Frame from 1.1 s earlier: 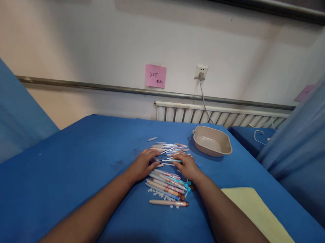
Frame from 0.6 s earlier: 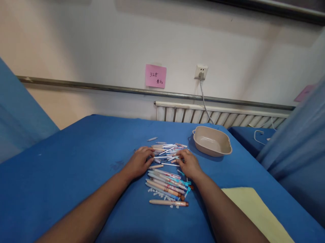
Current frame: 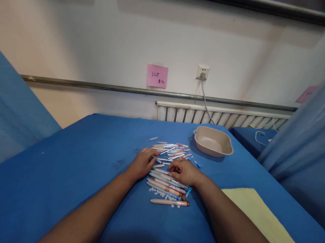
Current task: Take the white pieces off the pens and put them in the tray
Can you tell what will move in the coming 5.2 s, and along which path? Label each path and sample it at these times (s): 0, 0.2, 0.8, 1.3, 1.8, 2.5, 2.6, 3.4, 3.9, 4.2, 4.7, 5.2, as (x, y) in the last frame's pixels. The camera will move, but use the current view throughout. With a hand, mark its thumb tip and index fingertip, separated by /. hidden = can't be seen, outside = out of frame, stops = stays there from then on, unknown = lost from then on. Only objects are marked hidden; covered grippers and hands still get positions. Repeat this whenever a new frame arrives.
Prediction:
pale printed pen: (167, 172) (168, 166) (167, 161) (168, 161) (168, 160) (168, 159) (168, 159) (167, 161) hidden hidden hidden hidden
lavender blue pen: hidden hidden (169, 171) (169, 171) (169, 171) (169, 171) (169, 171) (169, 171) (169, 171) (169, 171) (168, 169) (166, 162)
left hand: (157, 158)/(160, 157) (158, 158)/(161, 157) (163, 164)/(165, 152) (160, 158)/(164, 155) (162, 161)/(162, 150) (157, 156)/(160, 154) (156, 155)/(159, 153) (155, 161)/(159, 156) (159, 164)/(161, 161) (162, 180)/(163, 172) (160, 167)/(163, 163) (163, 164)/(165, 152)
right hand: (170, 175)/(168, 172) (172, 169)/(170, 168) (173, 164)/(170, 162) (173, 162)/(171, 161) (174, 162)/(171, 161) (175, 161)/(173, 160) (176, 160)/(174, 160) (174, 166)/(174, 166) (175, 163)/(175, 160) (173, 162)/(172, 162) (172, 171)/(168, 167) (172, 164)/(171, 162)

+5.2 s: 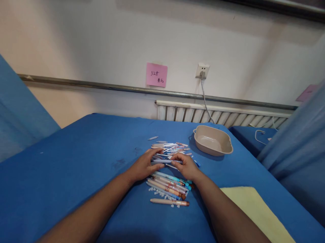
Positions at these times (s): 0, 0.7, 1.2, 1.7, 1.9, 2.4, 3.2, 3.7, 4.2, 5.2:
light blue pen with teal end: (171, 178) (171, 178) (171, 178) (171, 178) (171, 178) (171, 178) (167, 164) (167, 160) (168, 160) (170, 157)
left hand: (163, 163)/(164, 152) (162, 163)/(164, 150) (155, 154)/(157, 150) (153, 152)/(155, 150) (153, 152)/(155, 150) (153, 154)/(154, 150) (162, 165)/(164, 158) (162, 162)/(163, 151) (162, 162)/(163, 148) (156, 158)/(161, 156)
right hand: (172, 163)/(171, 161) (172, 163)/(172, 162) (176, 159)/(175, 159) (174, 163)/(171, 158) (176, 160)/(173, 160) (177, 158)/(176, 159) (172, 165)/(170, 166) (172, 162)/(171, 162) (173, 162)/(172, 160) (177, 158)/(176, 157)

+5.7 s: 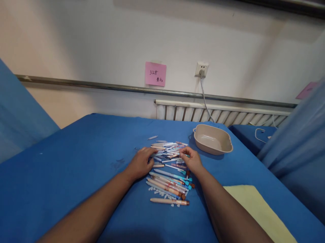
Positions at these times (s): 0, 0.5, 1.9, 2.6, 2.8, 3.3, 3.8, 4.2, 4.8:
pale blue pen with teal clicker: (171, 175) (171, 175) (166, 159) (168, 162) (168, 161) (168, 160) (168, 162) (167, 159) hidden
left hand: (152, 160)/(159, 153) (157, 157)/(157, 159) (159, 159)/(162, 151) (161, 158)/(162, 152) (161, 161)/(164, 156) (163, 163)/(165, 161) (159, 158)/(162, 155) (156, 154)/(156, 151) (155, 157)/(155, 159)
right hand: (181, 154)/(180, 155) (179, 153)/(177, 156) (172, 162)/(170, 161) (172, 163)/(171, 161) (172, 163)/(171, 160) (172, 163)/(172, 159) (173, 164)/(172, 161) (176, 159)/(176, 158) (177, 162)/(175, 159)

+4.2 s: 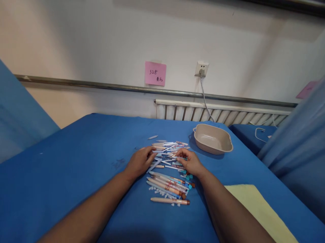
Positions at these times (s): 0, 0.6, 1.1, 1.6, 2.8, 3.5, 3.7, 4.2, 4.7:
light blue printed pen: (169, 178) (169, 178) (169, 178) (166, 176) (169, 161) (169, 160) (169, 161) (167, 156) hidden
left hand: (156, 154)/(157, 151) (155, 156)/(156, 158) (156, 158)/(156, 161) (159, 159)/(161, 158) (162, 159)/(164, 154) (160, 158)/(163, 153) (162, 165)/(165, 161) (154, 158)/(158, 155) (163, 162)/(164, 162)
right hand: (177, 159)/(176, 157) (177, 161)/(175, 159) (177, 160)/(175, 158) (173, 177)/(167, 175) (172, 161)/(173, 159) (172, 162)/(173, 157) (173, 162)/(174, 158) (178, 157)/(178, 157) (171, 163)/(171, 162)

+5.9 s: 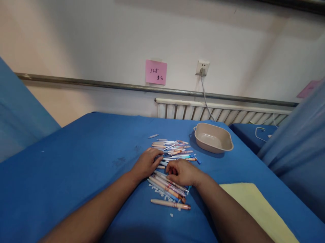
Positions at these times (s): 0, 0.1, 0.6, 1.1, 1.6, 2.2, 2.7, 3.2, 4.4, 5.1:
beige pen: hidden hidden (165, 176) (167, 173) (165, 168) (165, 170) (165, 170) (164, 170) (167, 168) hidden
left hand: (163, 158)/(164, 156) (162, 156)/(163, 154) (154, 167)/(158, 164) (159, 176)/(163, 172) (157, 168)/(158, 170) (158, 171)/(160, 163) (157, 168)/(160, 163) (158, 172)/(158, 158) (157, 170)/(160, 165) (154, 166)/(157, 164)
right hand: (169, 178)/(167, 175) (170, 178)/(167, 174) (168, 183)/(166, 178) (174, 175)/(171, 175) (171, 170)/(169, 170) (169, 172)/(169, 171) (170, 173)/(169, 171) (170, 172)/(170, 171) (173, 169)/(172, 168) (173, 183)/(171, 181)

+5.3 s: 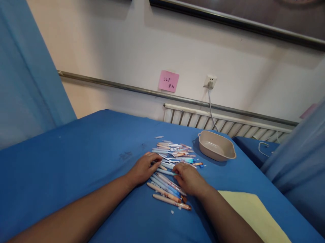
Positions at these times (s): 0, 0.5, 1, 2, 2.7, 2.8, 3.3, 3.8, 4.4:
light blue pen with teal print: (169, 173) (172, 169) (172, 167) (172, 163) (171, 162) (171, 162) (171, 162) hidden hidden
right hand: (177, 176)/(173, 174) (174, 171)/(173, 171) (176, 170)/(174, 169) (183, 165)/(182, 164) (177, 167)/(175, 164) (178, 166)/(175, 166) (183, 165)/(181, 161) (175, 183)/(171, 181) (173, 182)/(172, 176)

